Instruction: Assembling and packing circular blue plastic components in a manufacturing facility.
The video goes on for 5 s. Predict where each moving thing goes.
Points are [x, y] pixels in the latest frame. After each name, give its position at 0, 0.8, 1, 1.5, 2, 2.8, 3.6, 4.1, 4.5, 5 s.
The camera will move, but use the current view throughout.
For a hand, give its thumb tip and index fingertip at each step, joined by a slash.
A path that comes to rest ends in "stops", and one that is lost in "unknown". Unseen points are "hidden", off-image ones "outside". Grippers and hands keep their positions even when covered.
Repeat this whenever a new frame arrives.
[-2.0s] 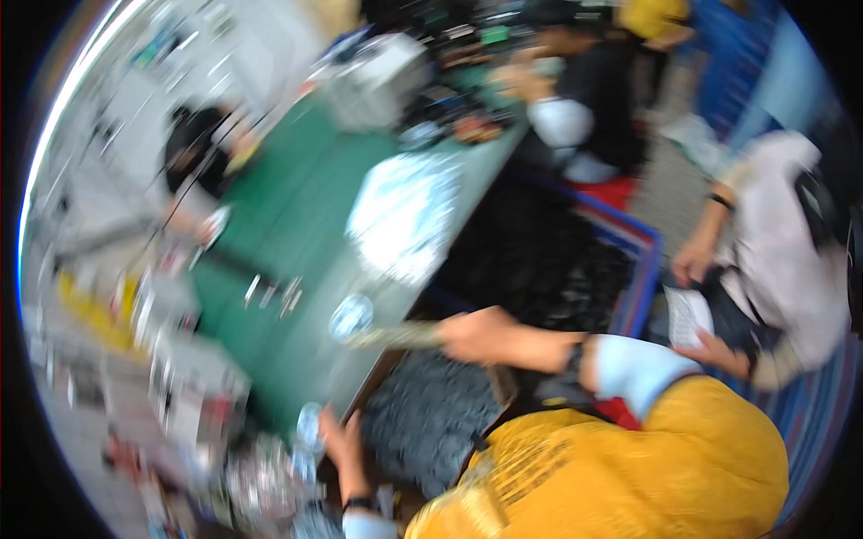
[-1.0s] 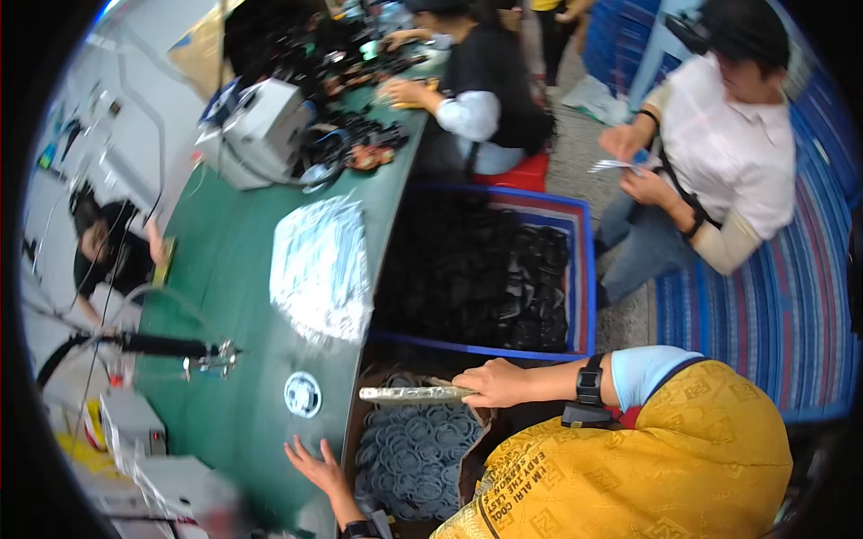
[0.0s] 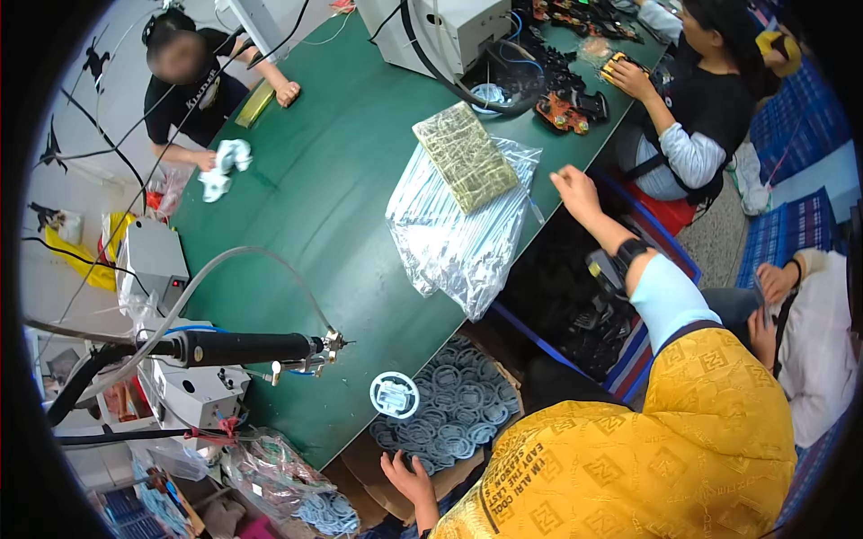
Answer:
light blue plastic ring: [488, 97] [481, 100] [438, 115] [414, 128] [353, 178] hidden hidden hidden hidden hidden
left hand: [418, 459]/[400, 453] [456, 485]/[441, 481] [456, 483]/[444, 478] [490, 500]/[477, 502] [485, 486]/[472, 487] [466, 481]/[457, 479] [496, 493]/[490, 492] [510, 490]/[505, 489] [510, 486]/[502, 486] [544, 465]/[530, 472]
right hand: [550, 176]/[557, 180] [479, 101]/[479, 99] [468, 72]/[469, 74] [428, 139]/[413, 120] [369, 173]/[356, 163] [386, 389]/[352, 367] [402, 386]/[373, 355] [296, 434]/[272, 425] [532, 406]/[529, 400] [396, 423]/[394, 421]

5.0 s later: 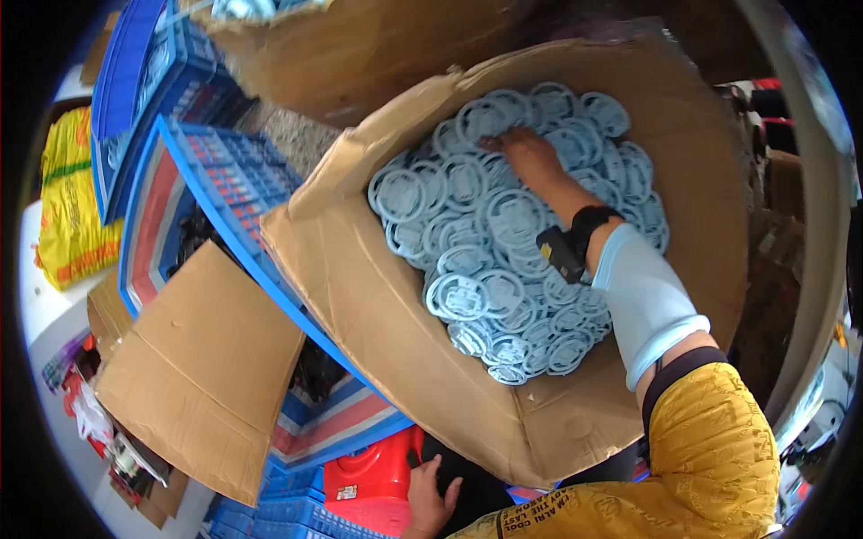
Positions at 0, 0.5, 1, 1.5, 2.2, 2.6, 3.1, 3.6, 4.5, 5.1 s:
small brown circuit board: [491, 141] [527, 204] hidden hidden hidden hidden hidden hidden hidden hidden
tall open cardboard box: [200, 367] [200, 367] [200, 367] [197, 399] [194, 375] [175, 386] [160, 385] [118, 312] hidden hidden
left hand: [460, 479]/[437, 455] [466, 468]/[455, 451] [347, 478]/[331, 451] [234, 473]/[225, 463] [174, 423]/[174, 419] [106, 441]/[104, 431] unknown
right hand: [505, 151]/[506, 147] [523, 211]/[529, 208] unknown

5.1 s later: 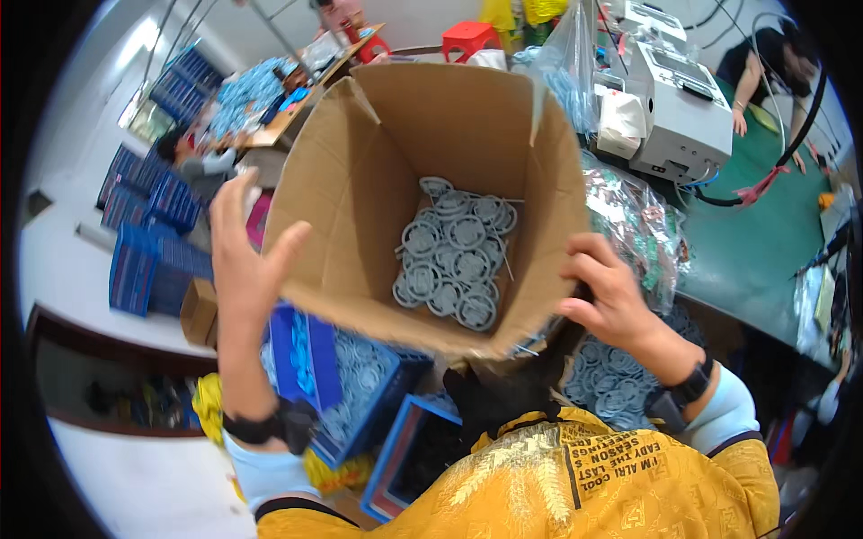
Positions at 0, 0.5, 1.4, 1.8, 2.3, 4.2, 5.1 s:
tall open cardboard box: [429, 216] [363, 190] [389, 213] [353, 218] [343, 231] [270, 207] [273, 257]
bunch of blue rings with rods: hidden hidden hidden hidden [364, 227] [336, 244] [345, 277]
left hand: [290, 221]/[248, 169] [251, 122]/[270, 99] [281, 251]/[281, 220] [256, 255]/[266, 239] [216, 225]/[216, 204] [159, 231]/[155, 211] [161, 260]/[159, 247]
right hand: [553, 314]/[571, 276] [551, 269]/[580, 276] [382, 203]/[379, 178] [382, 222]/[386, 206] [369, 250]/[391, 243] [363, 272]/[348, 233] [364, 289]/[367, 289]

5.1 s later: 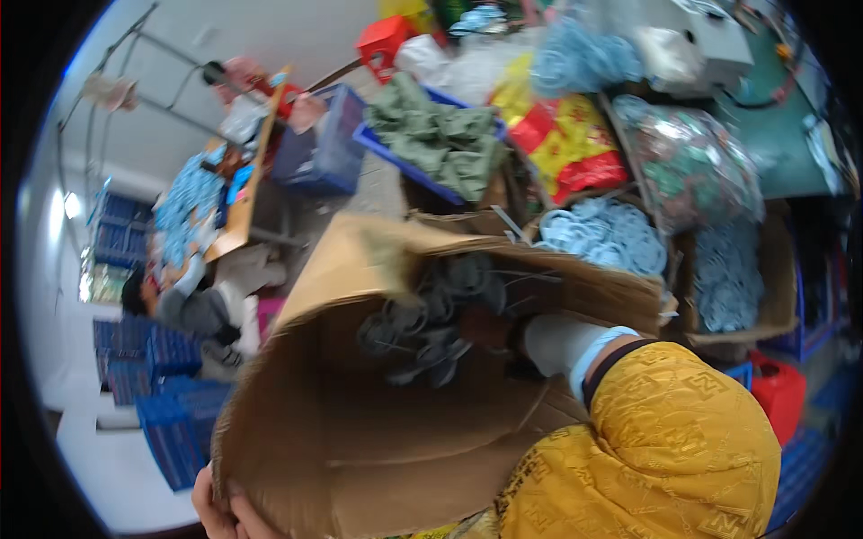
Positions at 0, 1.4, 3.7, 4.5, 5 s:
tall open cardboard box: [411, 377] [453, 344] [469, 273] [470, 331] [472, 356]
bunch of blue rings with rods: [438, 330] [608, 248] hidden hidden hidden
bunch of blue rings with rods: hidden hidden [695, 246] [635, 261] hidden
left hand: [232, 483]/[213, 465] [271, 419]/[258, 397] [243, 350]/[232, 325] [288, 403]/[271, 381] [289, 441]/[268, 415]
right hand: [469, 333]/[471, 331] [616, 265]/[611, 238] [674, 280]/[689, 263] [645, 268]/[657, 263] [488, 317]/[487, 296]

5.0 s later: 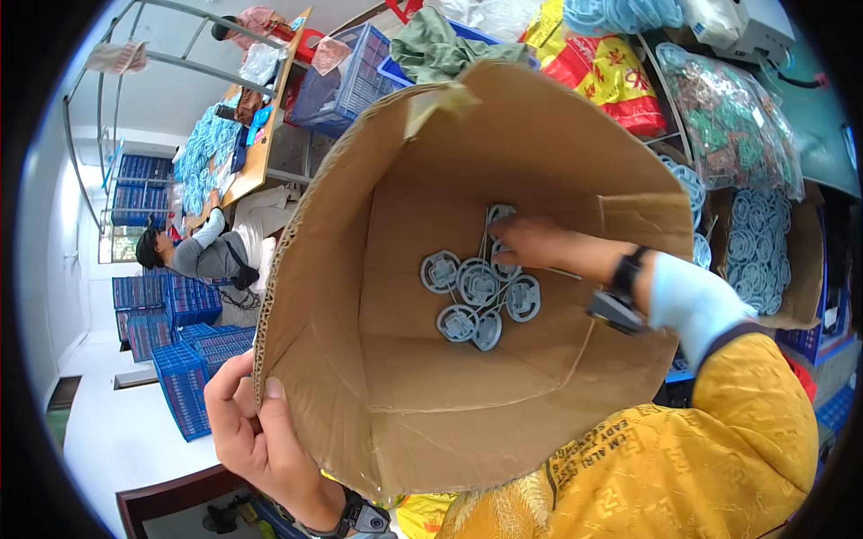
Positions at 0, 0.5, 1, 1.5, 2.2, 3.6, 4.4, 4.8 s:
tall open cardboard box: [465, 283] [328, 282] [406, 265] [449, 281] [400, 284] [335, 269] [401, 289] [386, 326]
bunch of blue rings with rods: [496, 256] [489, 257] [482, 257] [477, 258] [616, 175] hidden hidden hidden
bunch of blue rings with rods: hidden hidden hidden hidden [462, 286] [463, 207] [642, 163] [639, 206]
left hand: [257, 371]/[236, 340] [188, 456]/[155, 438] [204, 412]/[180, 397] [214, 363]/[200, 349] [238, 350]/[233, 332] [150, 437]/[125, 408] [210, 365]/[201, 346] [206, 400]/[196, 381]
right hand: [496, 254]/[496, 232] [407, 247]/[390, 229] [437, 237]/[430, 226] [497, 256]/[493, 240] [623, 199]/[632, 175] [464, 247]/[450, 240] [668, 176]/[677, 185] [628, 197]/[633, 190]

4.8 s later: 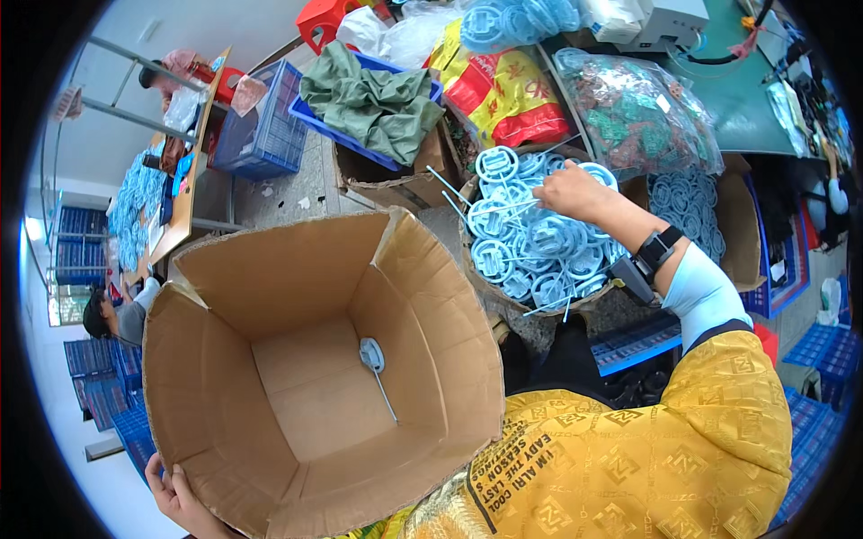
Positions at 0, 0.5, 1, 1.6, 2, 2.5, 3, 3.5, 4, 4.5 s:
tall open cardboard box: [324, 371] [338, 357] [333, 341] [313, 363] [325, 354] [341, 322] [273, 322] [222, 487] [258, 487] [325, 488]
bunch of blue rings with rods: [550, 216] [539, 224] [542, 212] [549, 214] [568, 204] [558, 190] hidden hidden hidden hidden
single blue ring with rod: [371, 354] [371, 354] [371, 354] [371, 354] [371, 354] [371, 354] [354, 264] [364, 233] [202, 538] [480, 248]
left hand: [173, 463]/[161, 445] [181, 457]/[168, 439] [163, 454]/[148, 433] [169, 470]/[156, 455] [178, 447]/[165, 433] [176, 424]/[162, 411] [132, 461]/[113, 442] [143, 481]/[124, 476] outside outside/[283, 538]
right hand: [542, 207]/[546, 199] [547, 229]/[545, 223] [541, 242]/[536, 224] [564, 216]/[563, 211] [577, 201]/[577, 199] [566, 206]/[566, 202] [393, 290]/[387, 288] [378, 235]/[375, 231] [213, 412]/[202, 415] [532, 199]/[532, 197]

